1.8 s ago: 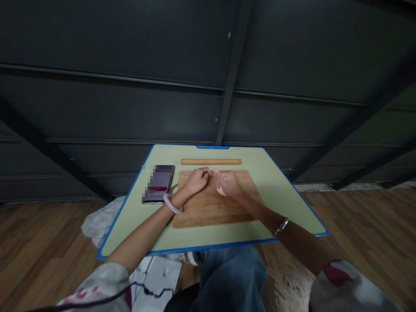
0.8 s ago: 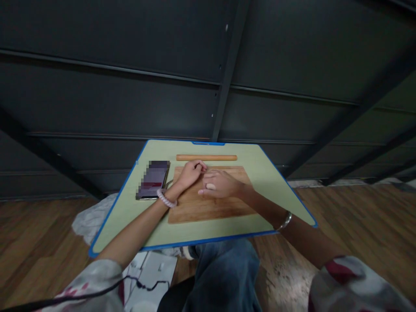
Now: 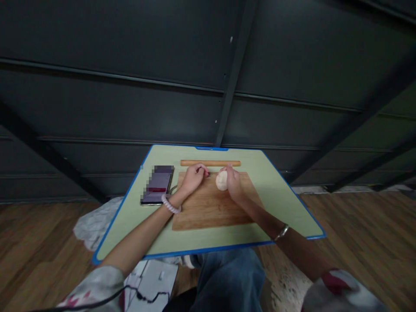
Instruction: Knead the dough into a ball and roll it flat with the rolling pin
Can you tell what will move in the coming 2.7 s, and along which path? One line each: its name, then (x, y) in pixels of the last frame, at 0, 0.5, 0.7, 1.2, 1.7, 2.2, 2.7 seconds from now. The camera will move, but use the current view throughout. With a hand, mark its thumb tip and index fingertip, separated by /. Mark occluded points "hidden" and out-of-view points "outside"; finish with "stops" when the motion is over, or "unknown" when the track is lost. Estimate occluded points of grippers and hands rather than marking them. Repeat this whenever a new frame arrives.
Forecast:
pale dough ball: (222, 180) (222, 192) (222, 191) (222, 190) (229, 187) (218, 191) (220, 190)
right hand: (230, 165)/(222, 174) (217, 185)/(212, 190) (206, 206)/(213, 207) (219, 170)/(219, 184) (238, 177)/(232, 168) (206, 195)/(213, 195) (215, 173)/(216, 183)

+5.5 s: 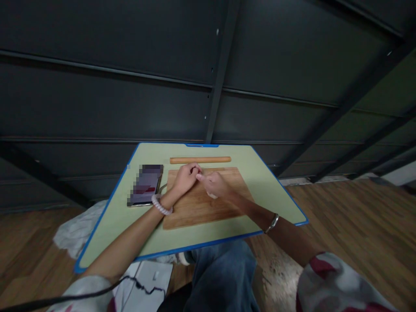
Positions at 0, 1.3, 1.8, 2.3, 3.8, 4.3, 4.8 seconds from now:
pale dough ball: (213, 192) (211, 189) (213, 186) (219, 186) hidden (210, 196) (210, 187)
right hand: (199, 174)/(207, 189) (199, 194)/(206, 195) (204, 167)/(209, 179) (225, 178)/(219, 176) unknown

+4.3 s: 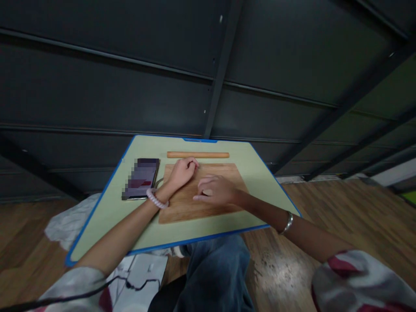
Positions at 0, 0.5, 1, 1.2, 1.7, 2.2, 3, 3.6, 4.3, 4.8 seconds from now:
pale dough ball: (208, 192) (208, 182) (216, 178) (214, 178) (204, 185) (211, 178) (213, 195) (219, 180) (207, 191) (212, 180)
right hand: (196, 197)/(203, 197) (201, 167)/(204, 178) (222, 168)/(223, 164) (215, 166)/(209, 167) (190, 190)/(202, 192) (215, 162)/(211, 170) (197, 205)/(212, 205) (231, 160)/(223, 171) (196, 202)/(198, 196) (206, 164)/(211, 176)

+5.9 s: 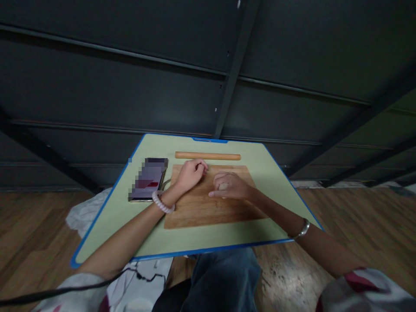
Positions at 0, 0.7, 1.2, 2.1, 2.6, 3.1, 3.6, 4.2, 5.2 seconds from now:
pale dough ball: (224, 186) (221, 184) (216, 200) (224, 179) (213, 187) (211, 189) (225, 179) (216, 187) (226, 184)
right hand: (210, 193)/(220, 195) (229, 174)/(223, 179) (204, 205)/(206, 204) (228, 169)/(223, 171) (208, 180)/(205, 184) (198, 191)/(207, 195) (233, 170)/(222, 170) (202, 193)/(210, 192) (233, 174)/(225, 170)

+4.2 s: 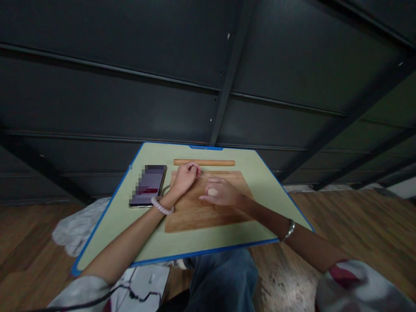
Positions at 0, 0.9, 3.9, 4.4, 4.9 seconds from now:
pale dough ball: (213, 192) (223, 188) (229, 199) (227, 189) (217, 188)
left hand: (196, 169)/(202, 172) (197, 170)/(202, 174) (236, 199)/(230, 202) (234, 190)/(230, 198) unknown
right hand: (200, 197)/(207, 196) (229, 178)/(221, 175) unknown

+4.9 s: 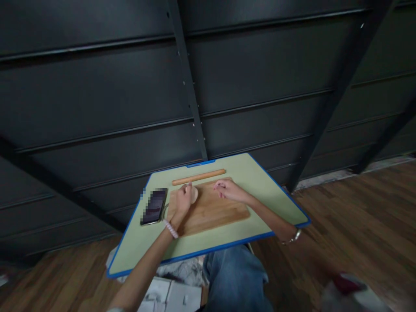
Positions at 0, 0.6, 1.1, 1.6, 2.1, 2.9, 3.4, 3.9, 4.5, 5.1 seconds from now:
pale dough ball: (204, 197) (194, 197) (196, 187) (188, 194) (194, 198) (191, 199) (195, 202) (210, 201) (207, 200) (198, 195)
right hand: (216, 187)/(213, 191) (210, 185)/(208, 187) (209, 185)/(208, 187) (211, 184)/(208, 186) (210, 186)/(208, 187) (211, 185)/(208, 187) (210, 185)/(208, 187) (210, 185)/(207, 187) (212, 178)/(208, 181) (212, 178)/(209, 181)

